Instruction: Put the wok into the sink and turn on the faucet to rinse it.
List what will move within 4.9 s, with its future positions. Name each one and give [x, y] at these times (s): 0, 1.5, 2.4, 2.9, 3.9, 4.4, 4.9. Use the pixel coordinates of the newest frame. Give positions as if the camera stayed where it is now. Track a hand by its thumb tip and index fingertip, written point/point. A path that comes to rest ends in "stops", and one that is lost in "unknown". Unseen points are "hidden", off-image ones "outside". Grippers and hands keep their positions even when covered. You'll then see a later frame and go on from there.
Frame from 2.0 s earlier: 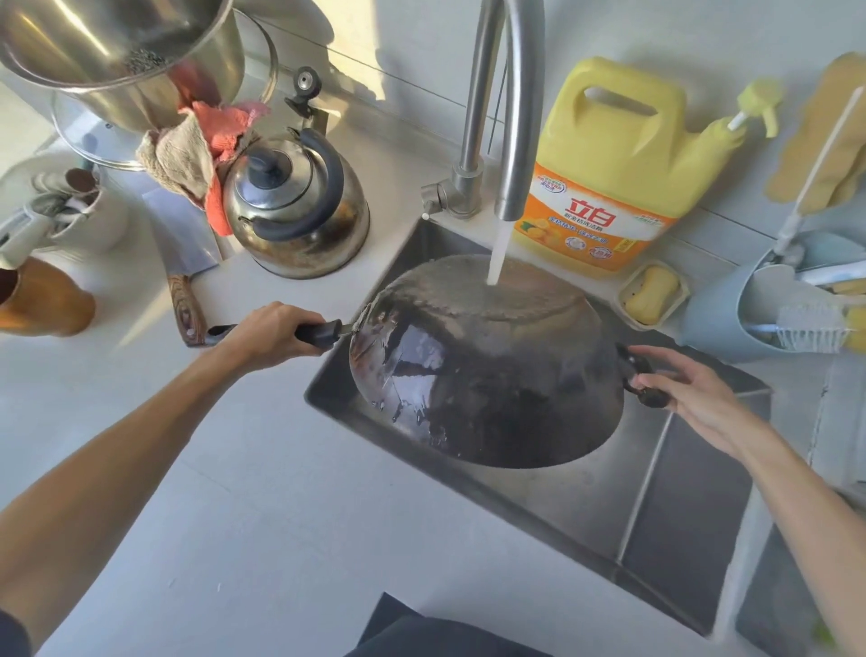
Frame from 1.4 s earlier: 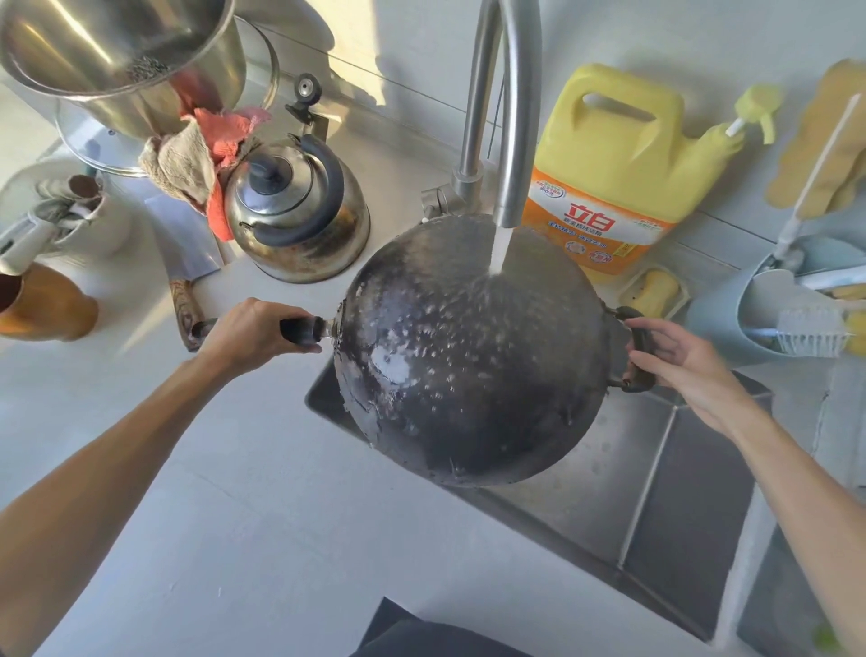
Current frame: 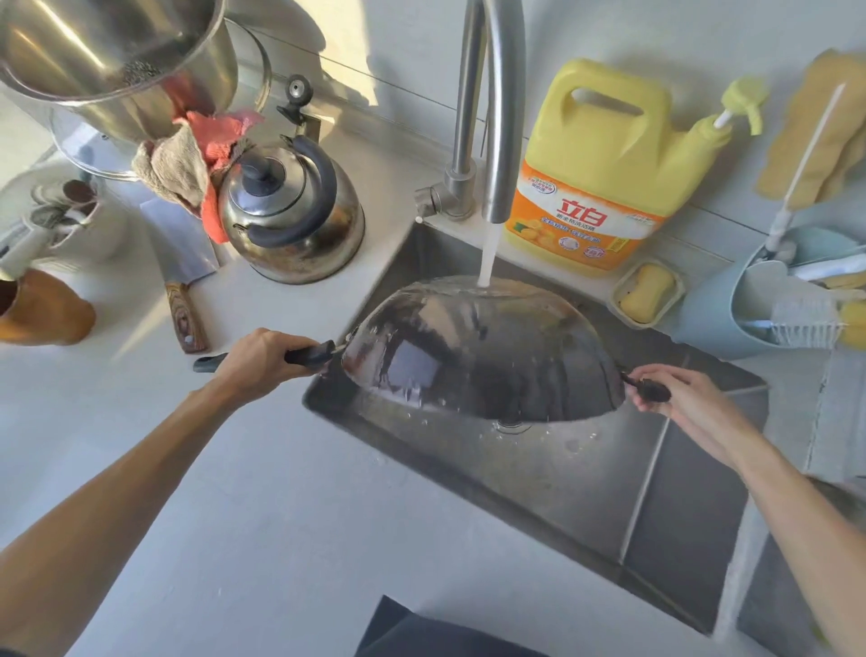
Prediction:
black wok with two handles: [483, 352] [516, 389] [531, 412] [530, 420] [528, 416] [530, 415] [537, 436]
left hand: [323, 367]/[313, 368] [363, 371]/[386, 354] [399, 405]/[415, 392] [419, 265]/[408, 248] [435, 253]/[431, 243] [391, 404]/[397, 396] [384, 397]/[385, 388]
right hand: [642, 376]/[626, 383] [644, 419]/[641, 390] [646, 437]/[628, 408] [646, 423]/[628, 400] [647, 423]/[627, 400] [647, 426]/[629, 407] [663, 438]/[639, 425]

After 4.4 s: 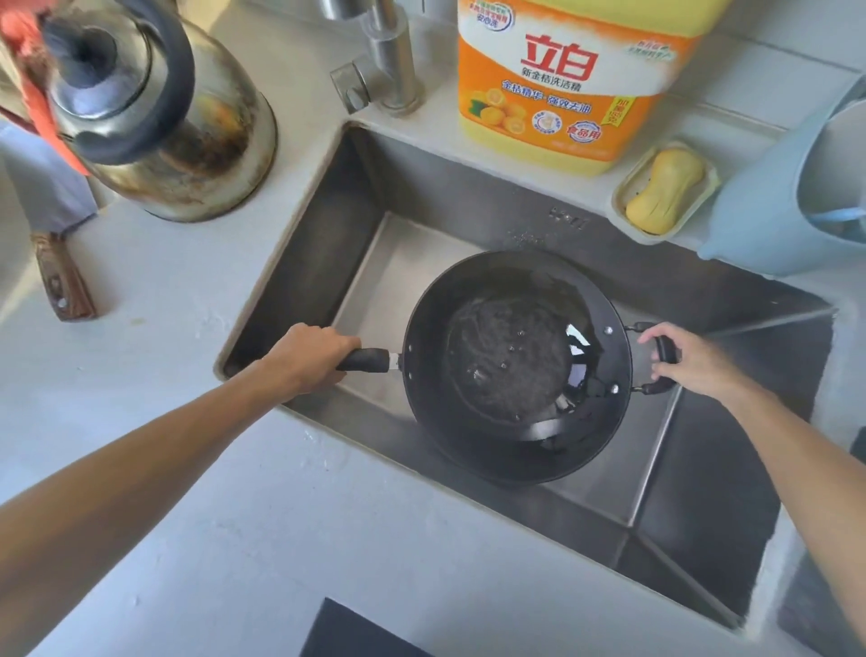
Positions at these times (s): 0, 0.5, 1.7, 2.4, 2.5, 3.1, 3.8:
black wok with two handles: [517, 366] [517, 394] [486, 383] [474, 305] [478, 287] [531, 244] [635, 208]
left hand: [345, 365]/[353, 354] [310, 359]/[312, 348] [201, 403]/[217, 373] [194, 345]/[199, 308] [198, 333]/[194, 301] [218, 298]/[204, 260] [265, 261]/[266, 220]
right hand: [664, 369]/[642, 348] [684, 385]/[654, 370] [754, 308]/[712, 280] [760, 305]/[732, 270] [752, 309]/[729, 279] [811, 333]/[791, 323] outside

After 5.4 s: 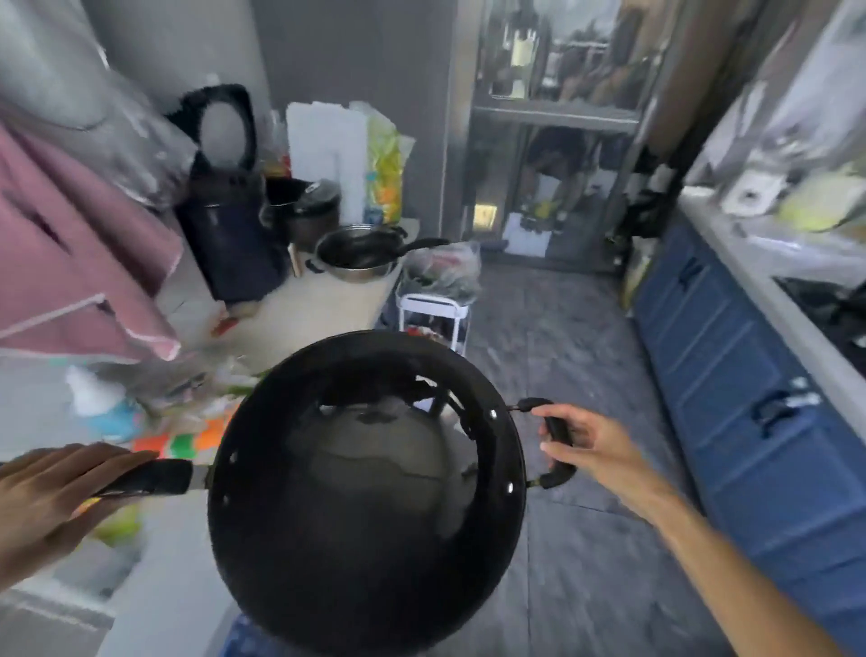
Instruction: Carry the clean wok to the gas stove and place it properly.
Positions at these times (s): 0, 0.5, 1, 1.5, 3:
black wok with two handles: [368, 494] [632, 389] [714, 294] [760, 260] [784, 252]
right hand: [544, 449]/[532, 418] [821, 451]/[811, 428] [846, 363]/[844, 349] [865, 307]/[865, 302] [831, 297]/[843, 279]

